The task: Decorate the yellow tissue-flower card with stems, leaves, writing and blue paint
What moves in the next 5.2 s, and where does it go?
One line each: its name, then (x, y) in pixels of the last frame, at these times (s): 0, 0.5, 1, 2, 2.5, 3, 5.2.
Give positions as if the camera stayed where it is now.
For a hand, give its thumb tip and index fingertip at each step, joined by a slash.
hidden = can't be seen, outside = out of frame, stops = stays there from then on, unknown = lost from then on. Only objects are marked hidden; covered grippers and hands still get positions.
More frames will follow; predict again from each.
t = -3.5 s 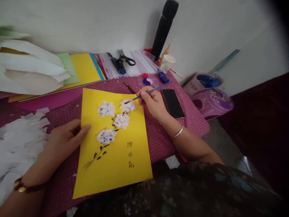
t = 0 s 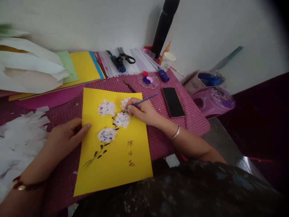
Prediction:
yellow card with tissue flowers: (115, 139) hidden hidden hidden hidden (128, 116) (116, 123)
blue paintbrush: (142, 101) (152, 89) (147, 91) (146, 93) (151, 85) (174, 87) (154, 109)
right hand: (127, 106)/(126, 110) (144, 82)/(138, 94) (142, 83)/(141, 92) (141, 87)/(139, 96) (152, 82)/(146, 89) (178, 86)/(169, 90) (163, 110)/(162, 113)

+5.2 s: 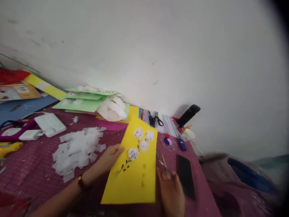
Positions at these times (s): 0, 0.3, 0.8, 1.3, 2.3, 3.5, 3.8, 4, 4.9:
yellow card with tissue flowers: (135, 162) (110, 86) (100, 94) stops
blue paintbrush: (166, 169) (166, 168) (167, 169) (178, 169) (172, 156) stops
pile of white tissue scraps: (78, 151) (78, 151) (78, 151) (78, 151) (78, 151) (81, 147) (79, 147) (80, 145) (100, 138)
left hand: (127, 149)/(125, 152) (97, 95)/(101, 97) (132, 161)/(132, 157) (115, 180)/(115, 182) (63, 160)/(60, 144) (72, 133)/(77, 131) (73, 134)/(77, 132) (77, 136)/(79, 130) (131, 124)/(133, 121)
right hand: (173, 174)/(171, 177) (174, 173)/(172, 174) (176, 172)/(172, 173) (178, 172)/(173, 167) (149, 165)/(144, 155) (100, 132)/(95, 131) (96, 132)/(93, 132) (99, 134)/(97, 132) (142, 123)/(143, 122)

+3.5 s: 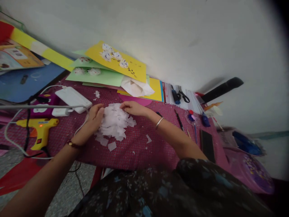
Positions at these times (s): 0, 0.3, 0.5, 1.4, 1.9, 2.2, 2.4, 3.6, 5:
pile of white tissue scraps: (114, 123) (113, 123) (118, 122) (145, 116) stops
plain yellow paper sheet: (154, 90) (154, 90) (154, 90) (155, 87) (155, 81) (155, 78) hidden hidden hidden
stack of colored paper sheets: (161, 91) (161, 91) (161, 91) (162, 90) (155, 92) (153, 90) (154, 90) (154, 88) (156, 89)
left hand: (102, 109)/(103, 107) (102, 110)/(104, 107) (109, 112)/(108, 107) (154, 99)/(156, 96) (151, 94)/(148, 91) (149, 92)/(147, 88) (148, 92)/(146, 89) (150, 87)/(145, 91) unknown
right hand: (127, 108)/(121, 107) (123, 108)/(119, 108) (128, 110)/(124, 108) (169, 99)/(169, 97) (169, 101)/(169, 99) (169, 101)/(170, 100) (167, 98)/(167, 97) (166, 99)/(167, 97) (152, 95)/(153, 88)

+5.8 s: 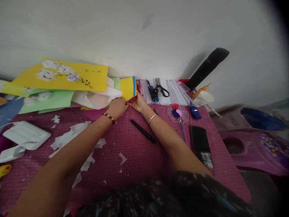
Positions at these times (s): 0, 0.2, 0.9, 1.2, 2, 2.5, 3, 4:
stack of colored paper sheets: (133, 90) (135, 89) (123, 85) (136, 92) (132, 89) (131, 90) (127, 97) (125, 99)
left hand: (128, 105)/(124, 102) (131, 103)/(129, 98) (113, 85)/(114, 88) (127, 106)/(126, 107) (128, 107)/(124, 99) (122, 108)/(121, 98) (119, 102)/(122, 104) (125, 106)/(123, 104)
right hand: (132, 90)/(128, 91) (131, 91)/(127, 90) (131, 94)/(132, 87) unknown

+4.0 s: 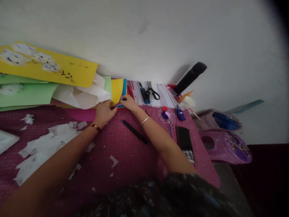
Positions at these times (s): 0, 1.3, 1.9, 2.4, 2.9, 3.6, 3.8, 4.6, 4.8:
right hand: (119, 101)/(119, 102) (119, 97)/(120, 101) (119, 96)/(118, 98) (121, 100)/(121, 101) (122, 102)/(121, 102) (121, 105)/(121, 102) (121, 103)/(121, 102) (121, 101)/(121, 102) (124, 98)/(125, 100)

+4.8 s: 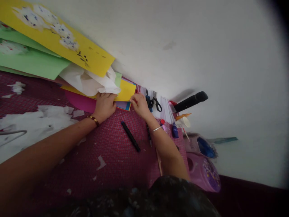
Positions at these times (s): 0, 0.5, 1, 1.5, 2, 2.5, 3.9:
plain yellow paper sheet: (125, 91) (127, 94) (131, 94) (129, 94) (130, 94) (131, 94) (133, 94)
left hand: (115, 102)/(118, 97) (122, 103)/(124, 102) (123, 110)/(131, 97) (124, 108)/(128, 101) (125, 108)/(126, 102) (129, 107)/(127, 102) (125, 113)/(127, 111)
right hand: (130, 100)/(131, 102) (129, 102)/(133, 98) (129, 108)/(133, 98) (129, 105)/(133, 97) (128, 105)/(133, 99) (127, 106)/(133, 99) (132, 104)/(131, 100)

